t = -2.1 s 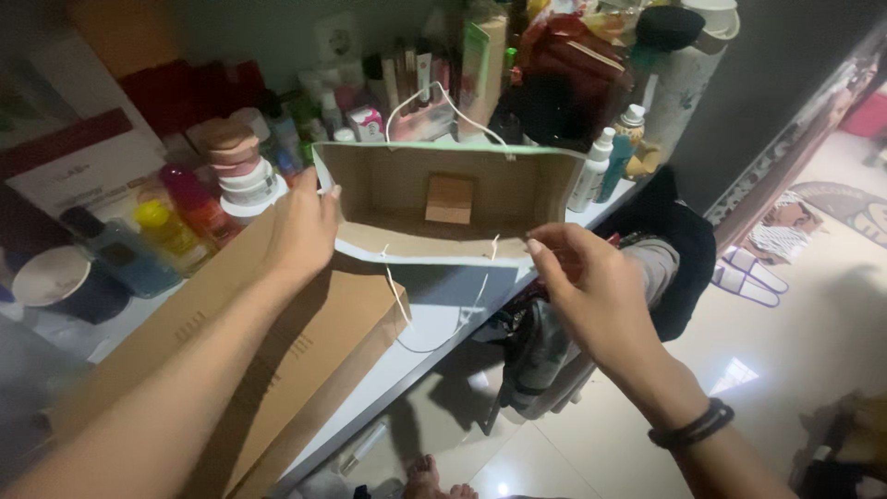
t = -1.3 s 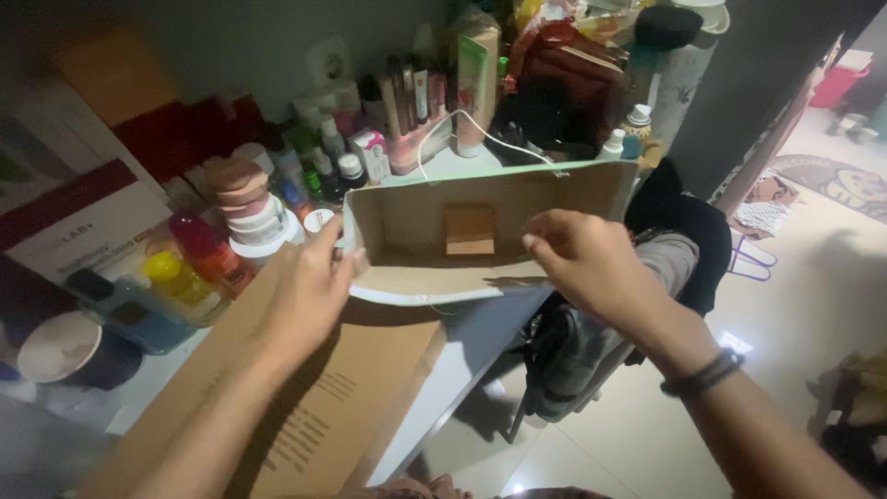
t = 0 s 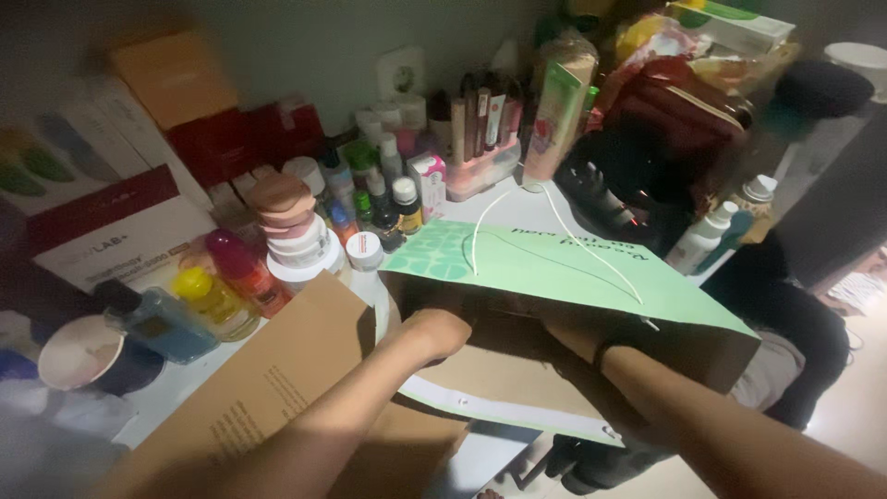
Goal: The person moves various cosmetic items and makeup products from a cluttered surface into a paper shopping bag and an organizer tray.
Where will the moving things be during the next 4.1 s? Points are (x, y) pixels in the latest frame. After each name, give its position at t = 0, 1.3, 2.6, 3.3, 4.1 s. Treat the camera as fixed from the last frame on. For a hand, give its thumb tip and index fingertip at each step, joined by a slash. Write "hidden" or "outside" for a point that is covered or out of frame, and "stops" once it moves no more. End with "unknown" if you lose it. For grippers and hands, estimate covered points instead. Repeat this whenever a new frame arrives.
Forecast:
green paper shopping bag: (541, 312) (545, 309) (555, 315) (560, 318) (574, 406)
rose-gold square ESQA compact: hidden hidden (523, 320) (535, 336) (568, 376)
left hand: (462, 327)/(458, 334) (487, 317)/(472, 308) (488, 296)/(491, 278) (491, 311)/(493, 293) (516, 329)/(521, 332)
right hand: (535, 276)/(538, 287) (559, 287)/(559, 295) (546, 315)/(555, 307) (576, 348)/(580, 375) (614, 364)/(591, 380)

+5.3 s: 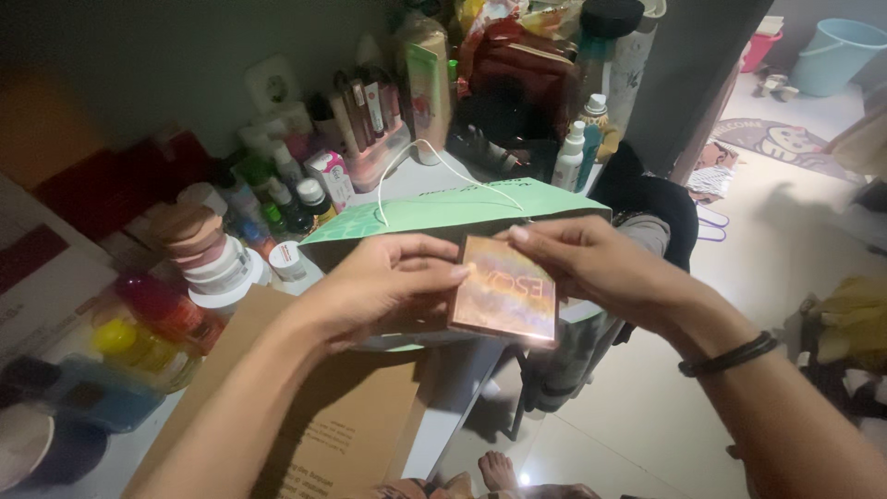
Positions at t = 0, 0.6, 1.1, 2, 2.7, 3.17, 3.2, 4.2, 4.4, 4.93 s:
rose-gold square ESQA compact: (506, 291) (504, 250) (500, 245) (479, 245) (470, 223) (470, 227) (470, 227) (565, 67) (563, 9) (421, 26)
left hand: (456, 271)/(461, 262) (457, 225)/(467, 213) (447, 223)/(460, 208) (449, 212)/(447, 185) (433, 214)/(448, 211) (436, 219)/(450, 208) (437, 219)/(450, 206) (356, 150)/(354, 150) (357, 123)/(351, 128) (395, 67)/(400, 95)
right hand: (519, 236)/(499, 264) (537, 201)/(507, 201) (533, 203)/(501, 198) (510, 269)/(497, 196) (529, 227)/(520, 223) (529, 236)/(522, 231) (530, 235)/(521, 230) (635, 71)/(595, 83) outside/(586, 6) (464, 17)/(450, 34)

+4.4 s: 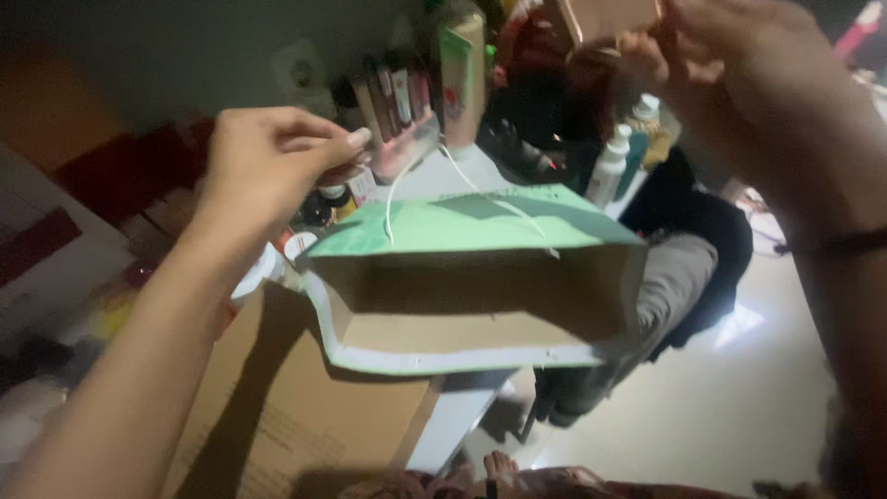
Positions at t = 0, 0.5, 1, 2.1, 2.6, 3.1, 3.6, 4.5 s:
rose-gold square ESQA compact: (610, 17) (447, 20) (447, 118) (428, 178) (428, 168) stops
left hand: (357, 141)/(352, 144) (415, 66)/(420, 96) (432, 128)/(427, 129) (420, 194)/(408, 194) (416, 177)/(411, 182) (415, 171)/(413, 176) stops
right hand: (681, 1)/(640, 14) (496, 11)/(480, 31) (479, 112)/(466, 121) (447, 173)/(440, 175) (440, 179)/(437, 165) (425, 194)/(453, 148) (419, 195)/(439, 168) (418, 181)/(425, 165)

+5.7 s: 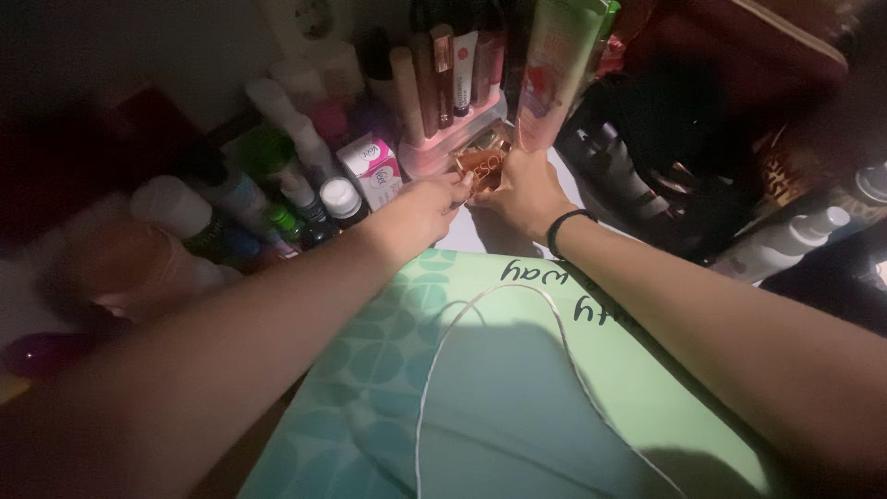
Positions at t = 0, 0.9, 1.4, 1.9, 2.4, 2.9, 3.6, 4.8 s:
green paper shopping bag: (506, 388) (506, 388) (506, 388) (506, 388) (506, 388) (506, 388) (506, 388) (571, 442)
rose-gold square ESQA compact: (484, 162) (494, 160) (489, 162) (492, 164) (491, 165) (489, 165) (493, 171) (512, 203)
left hand: (467, 179)/(468, 175) (479, 178)/(476, 182) (485, 180)/(486, 175) (479, 179)/(477, 179) (481, 180)/(479, 180) (476, 175)/(479, 177) (473, 177)/(467, 182) outside/(528, 476)
right hand: (472, 199)/(472, 165) (500, 193)/(515, 181) (535, 109)/(573, 105) (545, 93)/(554, 72) (554, 89)/(566, 70) (560, 105)/(574, 91) (525, 148)/(556, 149) (706, 407)/(669, 440)

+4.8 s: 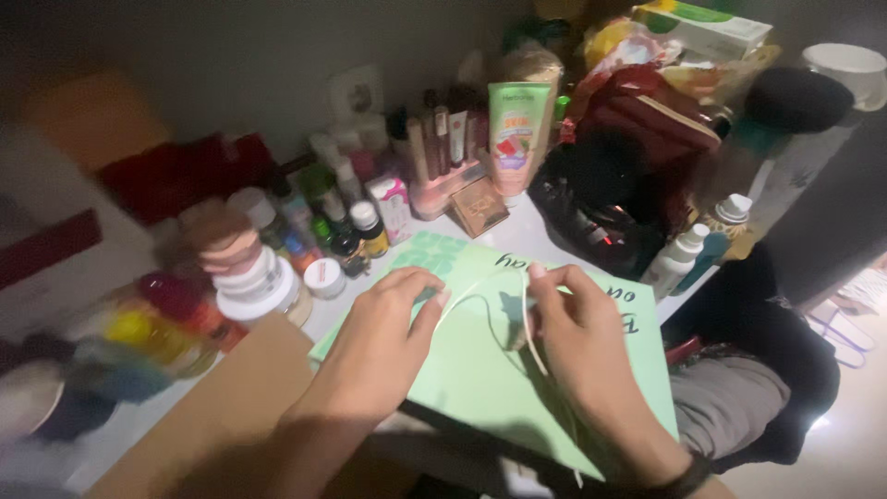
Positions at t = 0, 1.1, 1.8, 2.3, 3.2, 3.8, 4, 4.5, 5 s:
green paper shopping bag: (499, 353) (483, 357) (469, 350) (473, 355) stops
left hand: (440, 297)/(439, 290) (412, 282)/(392, 242) (378, 313)/(364, 284) (409, 290)/(401, 259) (416, 288)/(404, 256) (415, 289)/(406, 260) (415, 291)/(405, 261) (413, 296)/(407, 267) (407, 294)/(406, 264)
right hand: (535, 271)/(528, 305) (444, 287)/(454, 264) (441, 293)/(448, 271) (465, 269)/(474, 257) (481, 272)/(488, 263) (483, 271)/(492, 263) (485, 272)/(493, 263) (490, 272)/(496, 263) (492, 273)/(500, 266)

